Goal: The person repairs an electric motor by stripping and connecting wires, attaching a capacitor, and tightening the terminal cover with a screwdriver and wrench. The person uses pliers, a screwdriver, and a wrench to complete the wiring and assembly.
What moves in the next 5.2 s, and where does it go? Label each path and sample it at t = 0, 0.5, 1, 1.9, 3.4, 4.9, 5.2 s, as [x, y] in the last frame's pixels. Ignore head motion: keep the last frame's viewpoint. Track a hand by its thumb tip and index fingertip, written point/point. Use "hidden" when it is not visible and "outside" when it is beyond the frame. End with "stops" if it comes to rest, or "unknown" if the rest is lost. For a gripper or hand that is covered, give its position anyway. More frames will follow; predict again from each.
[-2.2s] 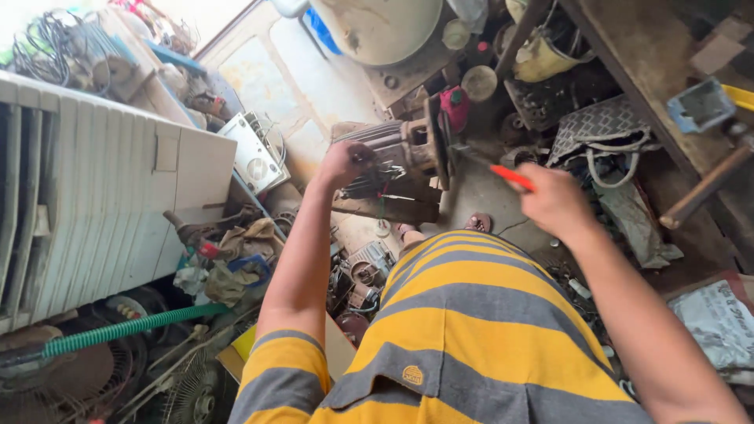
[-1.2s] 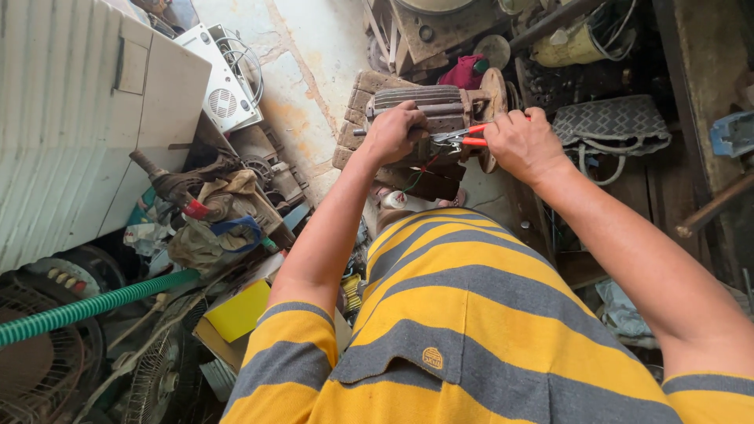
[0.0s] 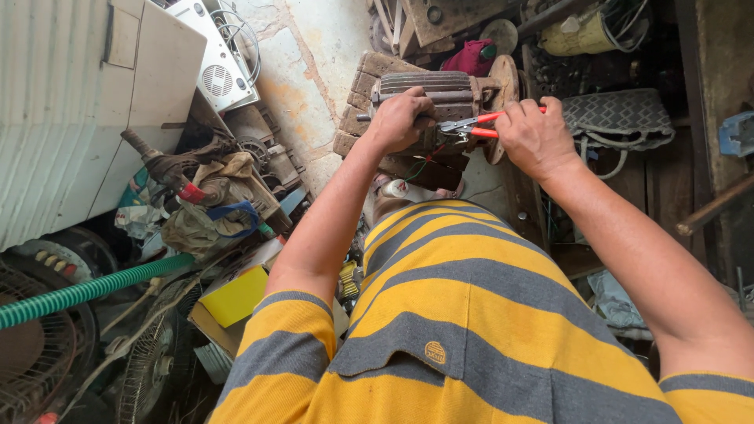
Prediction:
red-handled wire stripper pliers: [470, 126] [471, 127] [503, 148] outside [753, 245] stops
left hand: [430, 125]/[432, 117] [430, 122]/[432, 115] [445, 147]/[440, 145] [400, 122]/[379, 117] [398, 120]/[383, 117] [418, 114]/[416, 99] [400, 139]/[384, 131]
right hand: [508, 126]/[511, 128] [506, 130]/[506, 129] [484, 165]/[493, 150] [748, 220]/[746, 223] [710, 214]/[719, 200] unknown

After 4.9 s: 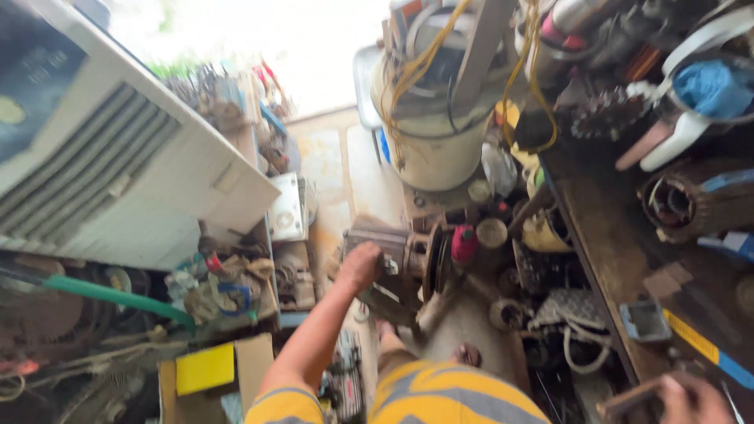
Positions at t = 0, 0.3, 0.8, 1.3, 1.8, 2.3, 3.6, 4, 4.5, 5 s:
white cylindrical capacitor with green leads: hidden hidden hidden hidden hidden hidden [331, 304] [342, 286] [348, 288] [358, 293]
left hand: [381, 262]/[381, 252] [367, 279]/[359, 272] [377, 273]/[375, 268] [384, 267]/[383, 260] [387, 267]/[384, 262] [361, 292]/[354, 283] [353, 323]/[331, 298] [360, 302]/[347, 285] [368, 305]/[353, 287] [377, 309]/[363, 291]

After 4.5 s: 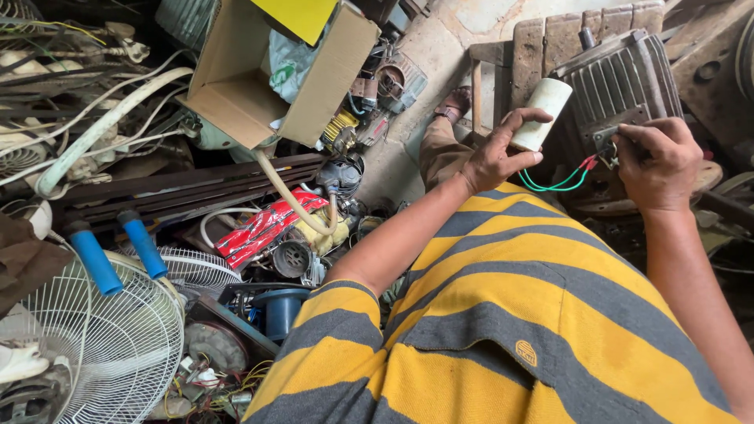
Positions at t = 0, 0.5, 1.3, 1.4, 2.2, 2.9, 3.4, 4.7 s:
white cylindrical capacitor with green leads: [541, 114] [540, 130] [548, 124] [545, 120] [579, 62] [572, 56] [594, 61] [567, 90]
left hand: [536, 158]/[547, 119] [537, 171]/[546, 134] [540, 165]/[547, 128] [535, 161]/[545, 124] [543, 99]/[573, 66] [542, 87]/[598, 24] [554, 88]/[622, 29] [531, 110]/[585, 64]
right hand: [623, 145]/[626, 135] [624, 142]/[625, 133] [612, 144]/[614, 137] [609, 142]/[616, 137] [594, 129]/[602, 142] [587, 125]/[598, 131] [599, 126]/[594, 135] [580, 141]/[598, 142]

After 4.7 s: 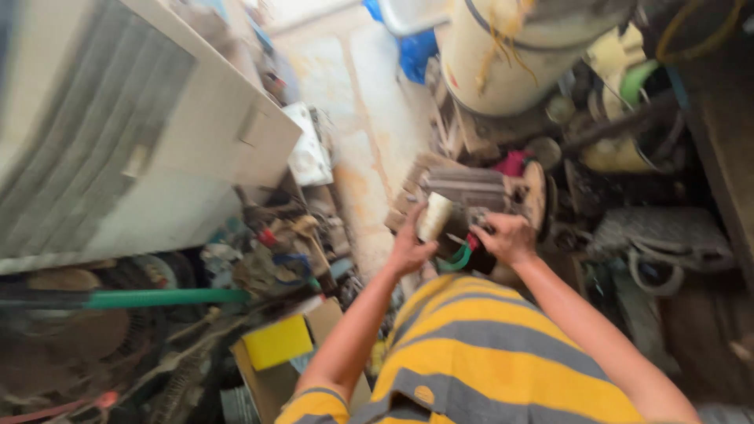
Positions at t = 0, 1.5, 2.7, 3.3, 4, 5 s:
white cylindrical capacitor with green leads: [434, 217] [453, 181] [461, 197] stops
left hand: [433, 242]/[424, 201] [476, 221]/[457, 204] [459, 240]/[461, 235] [454, 234]/[454, 225] [453, 241]/[455, 222] [455, 235]/[455, 232]
right hand: [470, 226]/[477, 216] [485, 215]/[486, 196] [486, 237]/[488, 208] [478, 231]/[484, 218] [485, 224]/[486, 211] [487, 226]/[487, 219]

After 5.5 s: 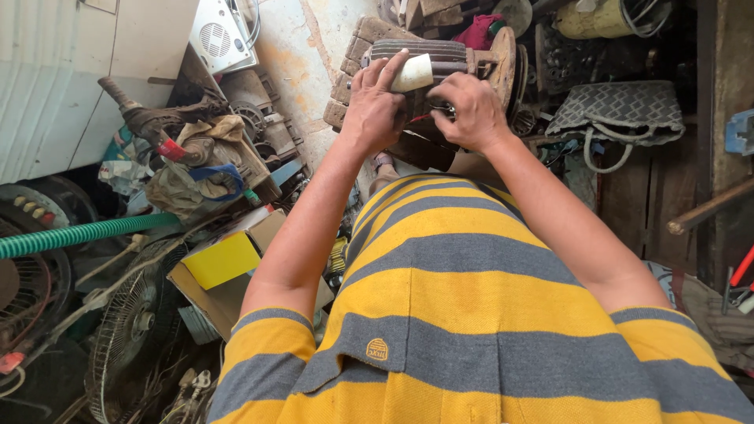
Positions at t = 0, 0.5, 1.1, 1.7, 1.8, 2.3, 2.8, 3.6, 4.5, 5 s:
white cylindrical capacitor with green leads: [410, 74] [409, 70] [406, 71] [396, 76] [395, 77] [395, 76] [395, 76] [365, 51] [366, 47] [406, 51]
metal T-handle socket wrench: hidden hidden hidden outside outside outside outside outside outside [735, 220]
left hand: [399, 118]/[403, 112] [409, 126]/[405, 110] [407, 120]/[404, 110] [399, 125]/[397, 109] [398, 126]/[396, 112] [400, 125]/[396, 108] [401, 124]/[397, 112] [359, 100]/[371, 85] [385, 103]/[376, 81] [419, 102]/[420, 83]
right hand: [437, 111]/[435, 99] [429, 110]/[431, 98] [423, 111]/[427, 100] [417, 108]/[421, 93] [416, 107]/[422, 97] [416, 113]/[419, 103] [416, 113]/[419, 104] outside outside [603, 173]/[614, 149]

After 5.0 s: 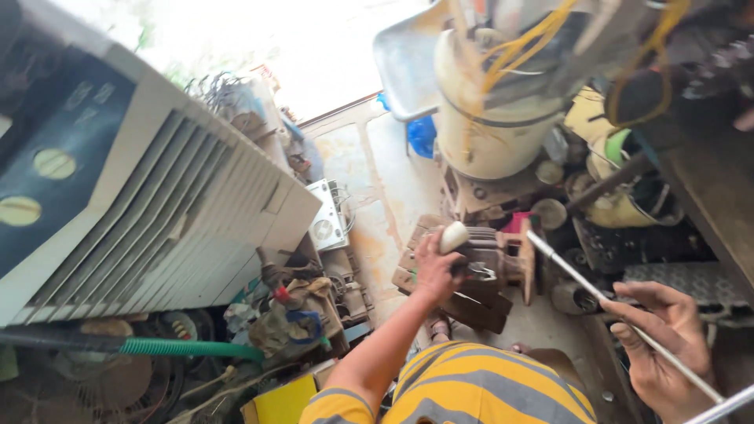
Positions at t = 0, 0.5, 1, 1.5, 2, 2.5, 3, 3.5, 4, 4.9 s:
white cylindrical capacitor with green leads: [451, 238] [458, 241] [461, 244] [463, 244] [460, 243] [458, 243] [461, 243] stops
metal T-handle socket wrench: [624, 316] [514, 271] [494, 261] [457, 268] [459, 288] [452, 288] [461, 285] [463, 274] [462, 278] [441, 266]
right hand: [613, 322]/[615, 301] [538, 285]/[534, 273] [526, 276]/[519, 265] [493, 281]/[484, 270] [480, 296]/[471, 282] [464, 301]/[461, 290] [477, 322]/[450, 313] [474, 328]/[476, 320] [467, 324]/[458, 309] [472, 325]/[466, 315]

